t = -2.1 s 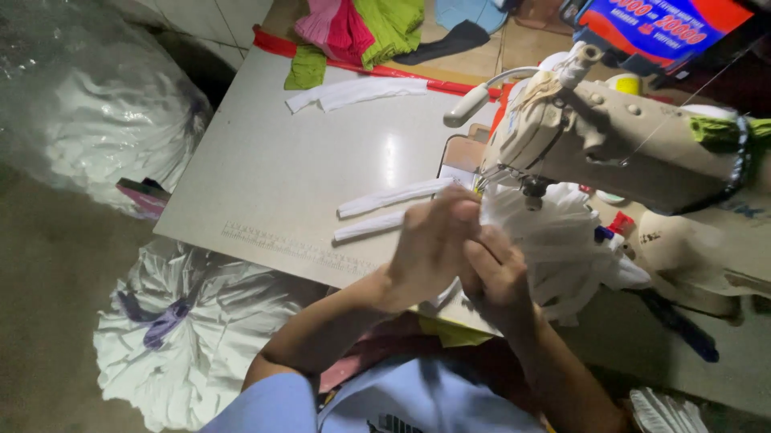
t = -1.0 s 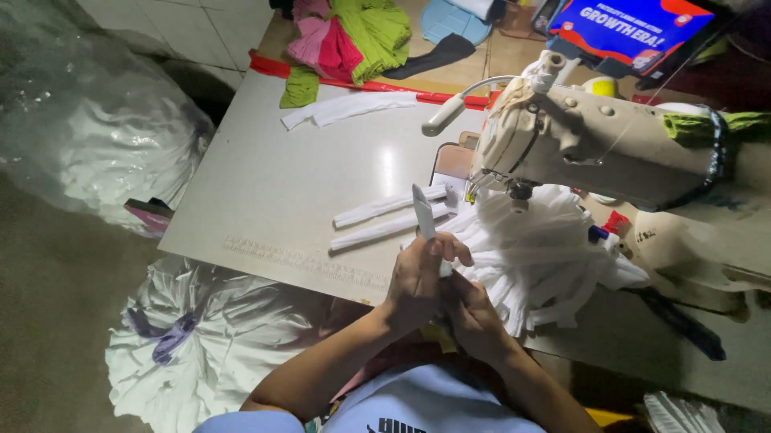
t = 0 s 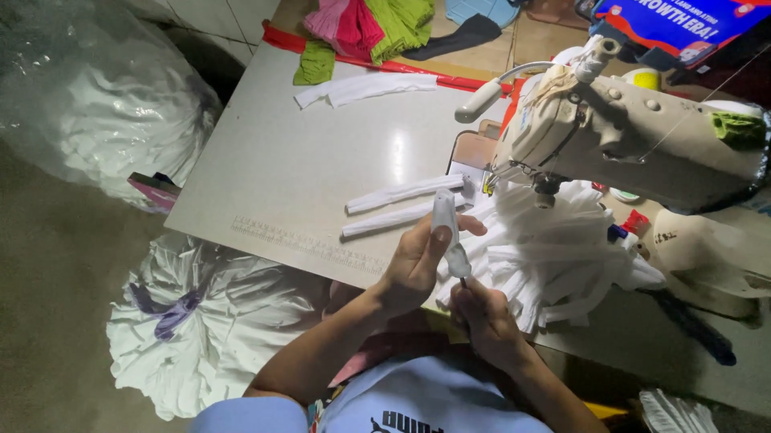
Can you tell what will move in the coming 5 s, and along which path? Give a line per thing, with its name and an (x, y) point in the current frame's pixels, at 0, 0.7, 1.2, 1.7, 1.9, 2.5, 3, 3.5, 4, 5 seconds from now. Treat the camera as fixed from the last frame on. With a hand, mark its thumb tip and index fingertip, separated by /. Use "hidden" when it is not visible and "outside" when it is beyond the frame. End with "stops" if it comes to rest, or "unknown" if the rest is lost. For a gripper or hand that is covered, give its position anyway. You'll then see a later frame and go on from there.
screwdriver with black and yellow handle: (465, 289) (513, 276) (564, 269) (620, 261) (534, 361) (561, 276) (568, 268) (591, 283) (525, 332) (522, 275)
white fabric strip: (448, 231) (438, 271) (523, 327) (522, 214) (522, 214) (522, 214) (522, 214) (522, 214) hidden hidden
white fabric strip: (392, 219) (392, 219) (392, 219) (391, 218) (387, 221) (412, 244) (423, 257) (480, 265) hidden hidden
white fabric strip: (404, 192) (404, 192) (404, 192) (404, 192) (404, 192) (404, 192) (404, 192) (404, 192) (422, 185) (420, 202)
white fabric strip: (382, 85) (382, 85) (382, 85) (382, 85) (382, 85) (382, 85) (382, 85) (382, 85) (382, 85) (430, 178)
left hand: (447, 234)/(482, 236) (438, 270)/(435, 292) (509, 361)/(515, 298) (447, 207)/(442, 202) (442, 207)/(432, 212) (416, 231)/(409, 232) (434, 249)/(436, 241) (522, 263)/(529, 256) (401, 195)/(409, 201) (441, 180)/(447, 180)
right hand: (464, 290)/(459, 313) (488, 315)/(478, 292) (549, 352)/(533, 330) (578, 271)/(595, 251) (520, 354)/(513, 333) (579, 277)/(585, 268) (580, 265)/(609, 268) (595, 297)/(600, 269) (524, 345)/(530, 340) (536, 311)/(529, 280)

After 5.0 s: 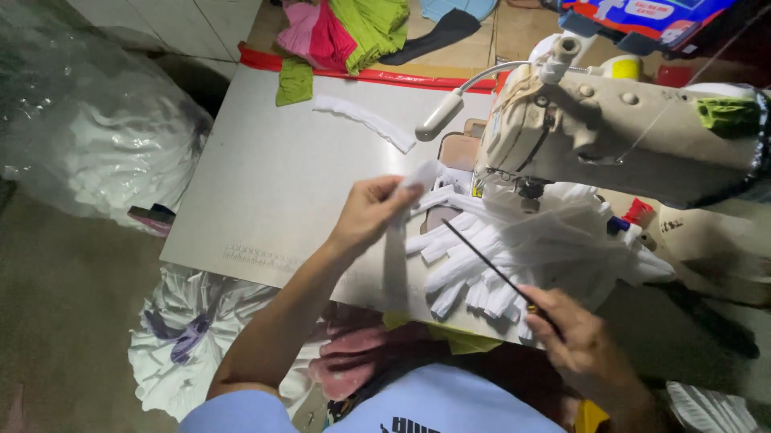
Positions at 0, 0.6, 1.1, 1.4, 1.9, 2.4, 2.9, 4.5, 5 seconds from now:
screwdriver with black and yellow handle: (512, 286) (579, 308) (577, 309) (572, 299) (578, 297) (577, 294) (522, 307) (473, 308) (473, 308)
white fabric strip: (410, 192) (430, 283) (433, 281) (448, 271) (432, 291) (463, 286) (456, 298) (451, 217) (458, 238)
left hand: (419, 195)/(427, 193) (438, 272)/(444, 281) (443, 280)/(444, 288) (468, 281)/(468, 285) (452, 282)/(468, 266) (469, 289)/(483, 278) (474, 301)/(484, 293) (438, 240)/(480, 268) (462, 288)/(493, 289)
right hand: (528, 323)/(519, 290) (610, 325)/(600, 300) (608, 321)/(592, 298) (630, 305)/(588, 289) (621, 301)/(592, 285) (623, 294)/(580, 280) (534, 317)/(520, 292) (480, 344)/(475, 312) (483, 327)/(471, 303)

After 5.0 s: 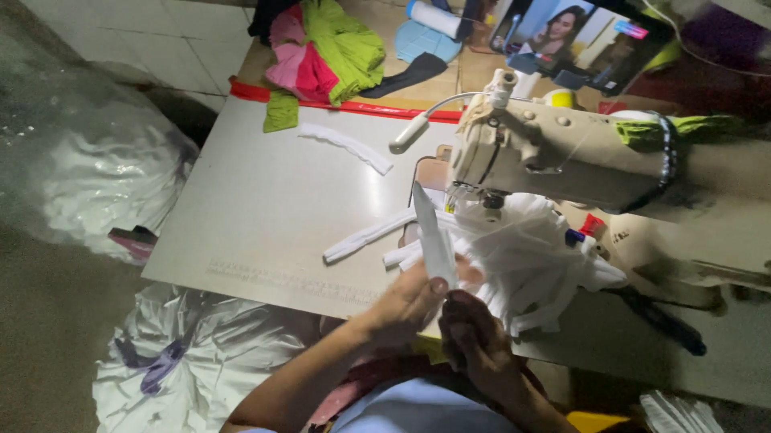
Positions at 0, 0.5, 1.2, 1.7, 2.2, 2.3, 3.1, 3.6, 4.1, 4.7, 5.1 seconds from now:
screwdriver with black and yellow handle: (451, 307) (447, 302) (462, 308) (472, 328) (506, 296) (512, 295) (616, 301) (546, 309) (512, 297) (521, 274) (521, 276)
white fabric strip: (434, 238) (430, 239) (433, 242) (456, 270) (416, 295) (460, 322) (490, 321) (435, 235) stops
white fabric strip: (347, 143) (347, 143) (347, 143) (347, 143) (347, 143) (347, 143) (347, 143) (345, 140) (370, 259) (390, 271) (393, 271)
left hand: (437, 276)/(466, 281) (429, 250)/(465, 264) (417, 234)/(451, 227) (455, 261)/(489, 250) (400, 289)/(395, 309) (442, 315)/(430, 341) (435, 345)/(452, 339) (371, 154)/(370, 153) (374, 265)/(378, 234) (389, 264)/(399, 267) (392, 262)/(403, 265)
right hand: (460, 323)/(448, 302) (458, 328)/(447, 303) (485, 326)/(453, 330) (488, 326)/(462, 334) (460, 349)/(482, 338) (461, 342)/(488, 334) (524, 322)/(561, 317) (515, 304)/(530, 309) (538, 318)/(539, 289) (544, 287)/(553, 264) (543, 285)/(552, 266)

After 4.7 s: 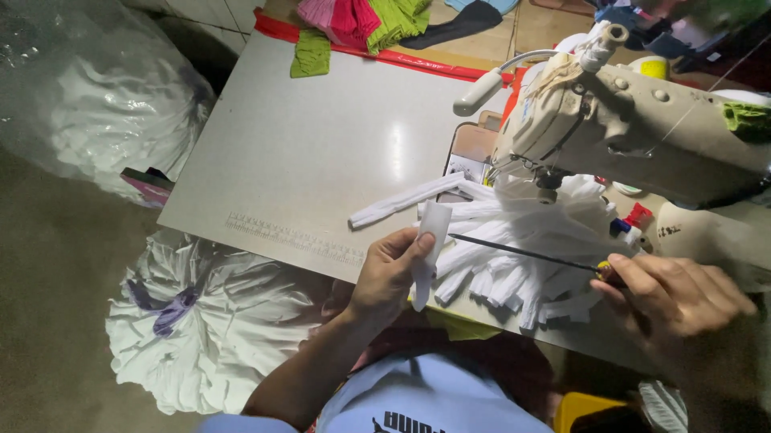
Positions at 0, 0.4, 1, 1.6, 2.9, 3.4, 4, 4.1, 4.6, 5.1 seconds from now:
screwdriver with black and yellow handle: (572, 265) (573, 266) (595, 280) (638, 319) (567, 294) (494, 295) (496, 289) (493, 280) (500, 293) (497, 310)
white fabric strip: (429, 247) (431, 246) (440, 258) (492, 301) (479, 237) (476, 198) (490, 221) (480, 196) (504, 232) (486, 254)
left hand: (428, 239)/(437, 242) (431, 236)/(440, 240) (448, 254)/(448, 260) (498, 301)/(526, 288) (489, 208)/(513, 190) (452, 205)/(482, 235) (489, 262)/(507, 279) (489, 241)/(514, 226) (524, 249)/(548, 264) (490, 236)/(510, 264)
right hand: (597, 281)/(613, 258) (597, 279)/(614, 261) (616, 293)/(633, 272) (654, 330)/(671, 313) (578, 318)/(586, 297) (502, 324)/(504, 295) (502, 304)/(490, 290) (507, 304)/(494, 293) (517, 316)/(508, 298) (509, 318)/(499, 310)

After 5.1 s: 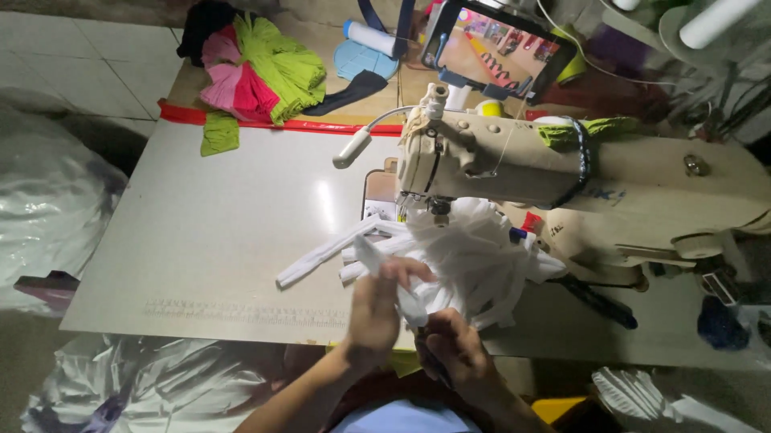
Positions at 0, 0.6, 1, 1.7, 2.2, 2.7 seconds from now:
screwdriver with black and yellow handle: (422, 333) (410, 340) (505, 302) (561, 312) (556, 319) (563, 247)
white fabric strip: (392, 283) (376, 269) (433, 313) (490, 331) (371, 300) (341, 270)
left hand: (384, 266)/(412, 287) (362, 252)/(392, 254) (416, 314)/(406, 332) (417, 363)/(413, 318) (390, 294)/(374, 326) (356, 228)/(362, 241)
right hand: (432, 338)/(425, 333) (421, 338)/(408, 334) (447, 332)/(472, 330) (496, 342)/(530, 336) (555, 347)/(557, 344) (558, 277)/(562, 271)

